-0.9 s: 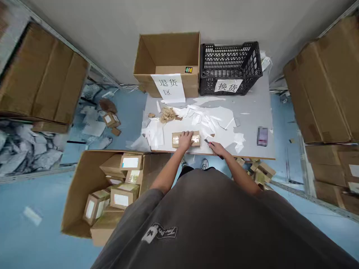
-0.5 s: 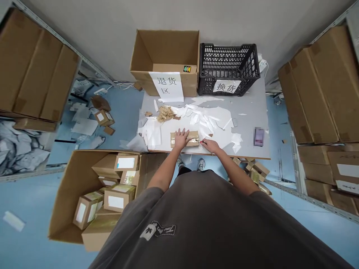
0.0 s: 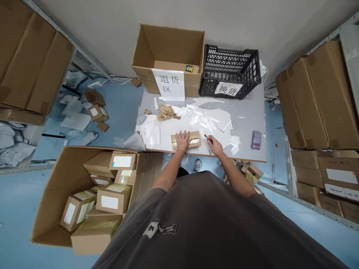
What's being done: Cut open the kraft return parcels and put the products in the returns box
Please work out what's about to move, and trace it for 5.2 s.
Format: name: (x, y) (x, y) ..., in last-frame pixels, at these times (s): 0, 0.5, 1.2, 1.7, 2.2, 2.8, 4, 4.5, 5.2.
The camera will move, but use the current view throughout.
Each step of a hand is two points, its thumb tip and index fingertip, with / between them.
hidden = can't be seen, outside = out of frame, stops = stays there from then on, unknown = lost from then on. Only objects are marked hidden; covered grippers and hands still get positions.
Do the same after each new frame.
small kraft cardboard parcel: (186, 140) (184, 139) (180, 139) (178, 141) (177, 141) (178, 142) (180, 144) (180, 144) (188, 141)
red and black utility knife: (210, 140) (197, 133) (198, 140) (201, 148) (200, 152) (200, 147) hidden (200, 139) (203, 144)
left hand: (191, 139)/(189, 132) (184, 144)/(180, 138) (184, 146)/(187, 143) (183, 151)/(185, 140) (184, 151)/(185, 137) (186, 141)/(183, 133) (186, 140)/(185, 137) (185, 144)/(182, 138) (186, 144)/(183, 139)
right hand: (208, 142)/(208, 141) (190, 130)/(195, 130) (191, 140)/(196, 139) (192, 143)/(196, 147) (191, 149)/(196, 152) (195, 146)/(195, 147) unknown

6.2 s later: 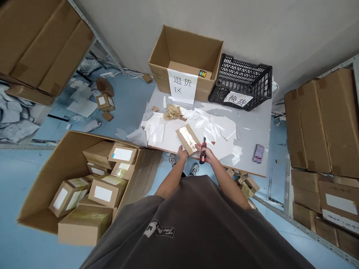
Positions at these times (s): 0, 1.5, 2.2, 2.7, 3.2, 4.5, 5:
red and black utility knife: (203, 152) hidden (209, 144) (207, 140) (213, 153) (211, 152) (209, 148)
left hand: (185, 146)/(181, 142) (191, 141)/(185, 128) (194, 143)/(190, 132) (192, 149)/(196, 141) (192, 150)/(196, 140) (197, 143)/(197, 131) (196, 141)/(195, 134)

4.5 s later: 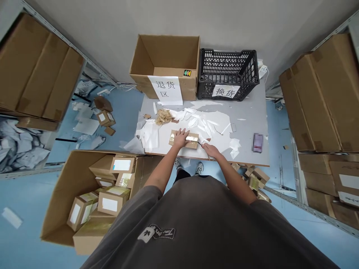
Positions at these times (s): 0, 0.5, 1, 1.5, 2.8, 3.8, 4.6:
red and black utility knife: (206, 149) (204, 146) (224, 136) (202, 133) (202, 144) (205, 153) (205, 157)
left hand: (191, 143)/(189, 131) (190, 141)/(188, 134) (189, 140)/(188, 134) (185, 143)/(182, 137) (186, 153)/(187, 143) (186, 155)/(185, 144) (188, 152)/(186, 141)
right hand: (203, 145)/(204, 150) (201, 147)/(203, 146) (218, 135)/(220, 137) (192, 134)/(200, 133) (196, 140)/(199, 142) (194, 150)/(200, 151) (198, 154)/(201, 157)

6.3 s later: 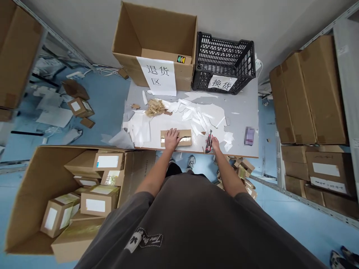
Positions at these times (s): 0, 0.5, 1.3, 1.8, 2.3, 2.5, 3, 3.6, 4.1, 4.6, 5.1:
small kraft cardboard parcel: (176, 138) (177, 138) (155, 135) (158, 134) (160, 136) (160, 137) (162, 135) (162, 131) (161, 131) (161, 131) (151, 126)
white foam wrap: hidden hidden (157, 136) (157, 136) (157, 136) (157, 136) (157, 136) (157, 136) (163, 136) (161, 136) (163, 127)
left hand: (183, 137)/(180, 131) (182, 136)/(180, 131) (154, 138)/(156, 134) (158, 140)/(159, 145) (165, 151)/(160, 149) (170, 152)/(158, 143) (171, 146)/(157, 137) (171, 144)/(156, 134) (171, 145)/(157, 135) (171, 145)/(157, 134) (158, 143)/(144, 129)
right hand: (212, 134)/(209, 139) (194, 138)/(199, 135) (160, 127)/(169, 117) (168, 133)/(175, 122) (171, 134)/(173, 130) (171, 135)/(174, 132) (172, 133)/(172, 128) (165, 125)/(158, 114) (163, 135)/(158, 123) (157, 133)/(157, 129) (171, 125)/(171, 118)

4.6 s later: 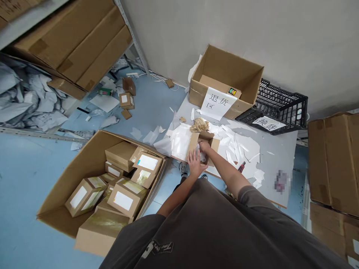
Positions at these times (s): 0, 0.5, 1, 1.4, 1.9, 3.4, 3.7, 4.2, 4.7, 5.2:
white foam wrap: (201, 153) (215, 149) (222, 162) (222, 163) (223, 160) (218, 160) (219, 162) (211, 158) (205, 156) (218, 162)
pink product box with colorful picture: hidden hidden hidden hidden hidden (214, 155) (215, 157) (213, 157) (214, 156) (239, 157)
left hand: (207, 164)/(198, 150) (198, 159)/(191, 143) (218, 164)/(217, 161) (220, 164)/(219, 157) (221, 166)/(222, 161) (210, 159)/(207, 152) (213, 163)/(214, 155) (208, 161)/(209, 158) (201, 161)/(196, 156) (229, 157)/(229, 145)
right hand: (196, 148)/(196, 144) (220, 149)/(221, 143) (223, 160)/(223, 157) (229, 166)/(231, 159) (227, 167)/(228, 163) (230, 172)/(229, 162) (228, 165)/(229, 159) (214, 158)/(217, 157) (216, 157)/(219, 156) (248, 165)/(247, 155)

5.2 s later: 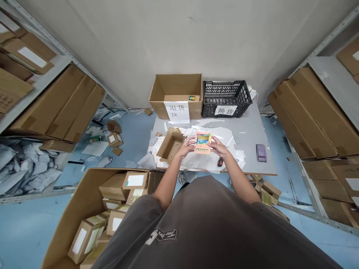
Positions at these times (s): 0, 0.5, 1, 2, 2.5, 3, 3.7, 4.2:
pink product box with colorful picture: (203, 143) (204, 143) (199, 143) (199, 138) (191, 124) (189, 87) hidden hidden
left hand: (196, 147)/(195, 138) (200, 147)/(197, 139) (200, 151)/(195, 138) (195, 143)/(191, 132) (184, 130)/(183, 117) (180, 84)/(176, 82) (187, 126)/(188, 121) (196, 162)/(194, 156)
right hand: (208, 145)/(209, 139) (209, 146)/(210, 139) (205, 147)/(207, 138) (206, 144)/(207, 135) (195, 130)/(199, 121) (194, 90)/(198, 84) (205, 127)/(210, 122) (210, 163)/(212, 159)

